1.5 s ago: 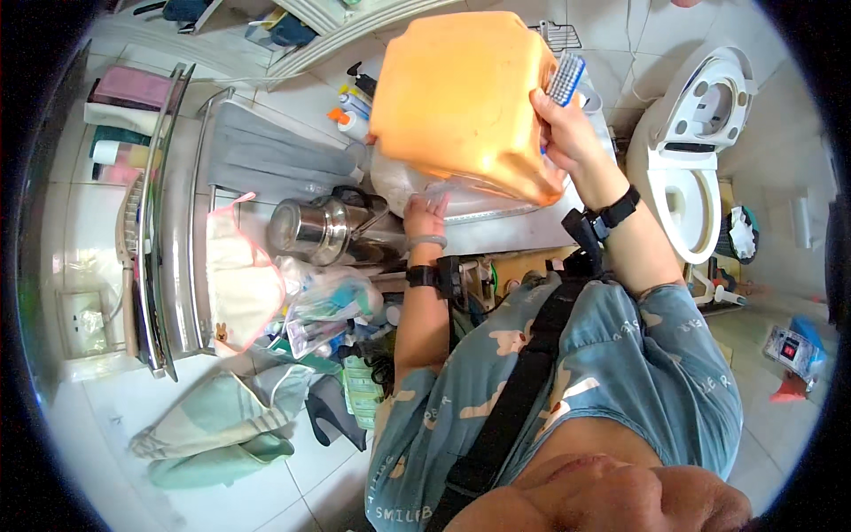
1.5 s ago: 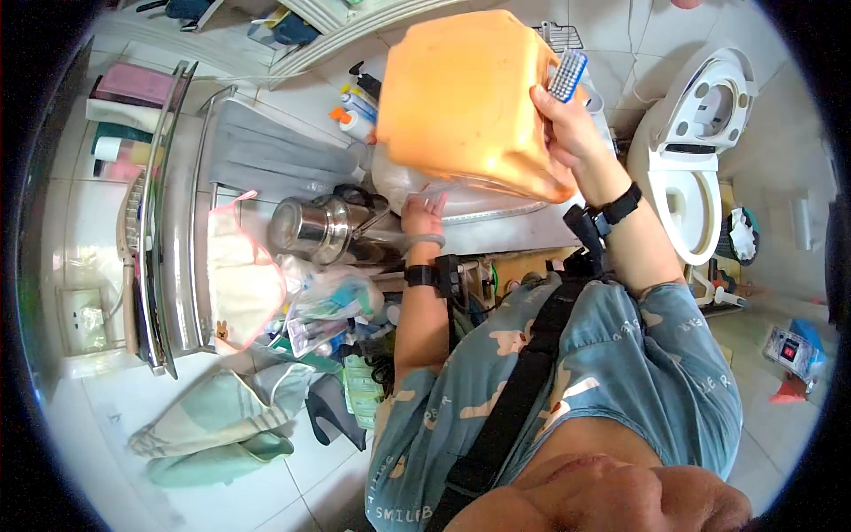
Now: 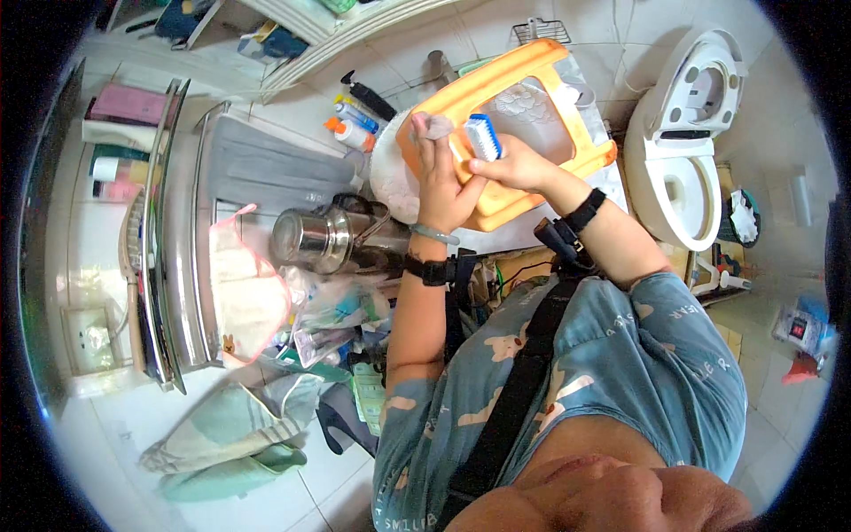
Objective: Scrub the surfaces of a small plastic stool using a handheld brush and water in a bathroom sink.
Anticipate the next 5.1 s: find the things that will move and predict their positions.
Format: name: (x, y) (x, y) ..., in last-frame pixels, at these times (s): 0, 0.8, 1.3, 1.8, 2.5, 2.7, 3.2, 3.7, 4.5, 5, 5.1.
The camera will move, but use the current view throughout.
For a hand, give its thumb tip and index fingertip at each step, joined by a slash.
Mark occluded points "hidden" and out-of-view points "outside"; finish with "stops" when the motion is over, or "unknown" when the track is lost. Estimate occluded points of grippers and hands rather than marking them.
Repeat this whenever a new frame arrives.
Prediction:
orange plastic stool: (505, 130) (599, 118) (648, 171) (549, 95) (499, 119) (491, 122) (467, 142) (452, 150) (453, 125) (440, 139) (441, 134)
blue and white scrub brush: (483, 138) (717, 148) (716, 230) (530, 166) (477, 193) (462, 172) (382, 144) (509, 108) (405, 192) (522, 139) (513, 122)
small gray scouring cloth: (436, 128) (455, 166) (457, 181) (459, 195) (430, 197) hidden hidden hidden hidden hidden hidden
left hand: (481, 167)/(433, 119) (476, 173)/(460, 161) (508, 179)/(486, 168) (455, 189)/(459, 184) (436, 186)/(433, 187) (424, 179)/(419, 173) (384, 188)/(405, 190) (398, 188)/(410, 196) (416, 194)/(405, 182) (400, 203)/(405, 204) (409, 211)/(412, 210)
right hand: (466, 163)/(465, 153) (672, 167)/(672, 117) (667, 239)/(675, 194) (523, 185)/(537, 165) (495, 194)/(490, 183) (469, 189)/(470, 171) (386, 166)/(401, 157) (499, 124)/(501, 98) (422, 186)/(415, 159) (507, 158)/(511, 131) (499, 143)/(504, 119)

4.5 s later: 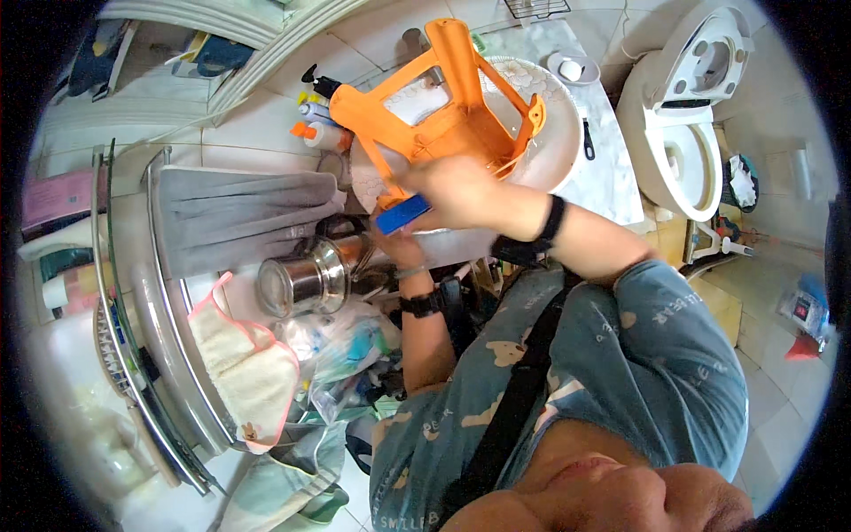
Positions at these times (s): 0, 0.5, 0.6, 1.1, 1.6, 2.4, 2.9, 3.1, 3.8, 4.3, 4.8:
orange plastic stool: (445, 120) (427, 134) (426, 128) (445, 127) (432, 131) (401, 148) (454, 126) (457, 116) (502, 55) (747, 191) (719, 361)
blue and white scrub brush: (403, 214) (524, 126) (515, 110) (419, 170) (533, 126) (527, 142) (551, 137) (567, 116) (647, 55) (803, 294) (748, 399)
left hand: (410, 202)/(393, 188) (391, 212)/(397, 211) (402, 217)/(405, 215) (410, 209)/(397, 212) (516, 154)/(512, 133) (484, 138)/(465, 144) (432, 114)/(438, 120) (399, 135)/(407, 131) (415, 146)/(423, 142) (498, 171)/(492, 160) (521, 205)/(513, 193)
right hand: (421, 203)/(409, 173) (509, 151)/(509, 117) (501, 137)/(503, 106) (444, 171)/(416, 143) (521, 131)/(517, 133) (519, 146)/(517, 157) (538, 140)/(538, 157) (553, 115)/(551, 132) (623, 71)/(602, 60) (794, 288)/(792, 276) (746, 387)/(740, 394)

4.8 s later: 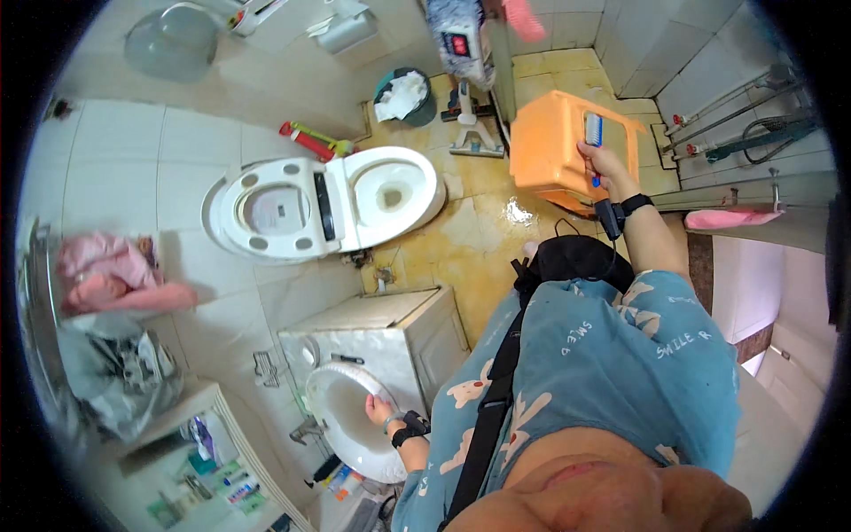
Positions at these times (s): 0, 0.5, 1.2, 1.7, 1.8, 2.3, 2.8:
orange plastic stool: (565, 150) (605, 163) (571, 72) stops
blue and white scrub brush: (593, 130) (625, 138) (605, 92) (599, 106) (592, 100) (450, 150) (361, 304)
left hand: (373, 394)/(369, 392) (361, 334)/(354, 332) (379, 320)/(368, 316) (403, 357)/(396, 358) (407, 366)/(400, 367) (418, 403)/(408, 407) (397, 437)/(388, 441)
right hand: (577, 140)/(584, 149) (611, 137)/(613, 145) (596, 97)/(597, 102) (592, 108)/(593, 113) (586, 106)/(586, 110) (460, 164)/(453, 161) (364, 307)/(373, 300)

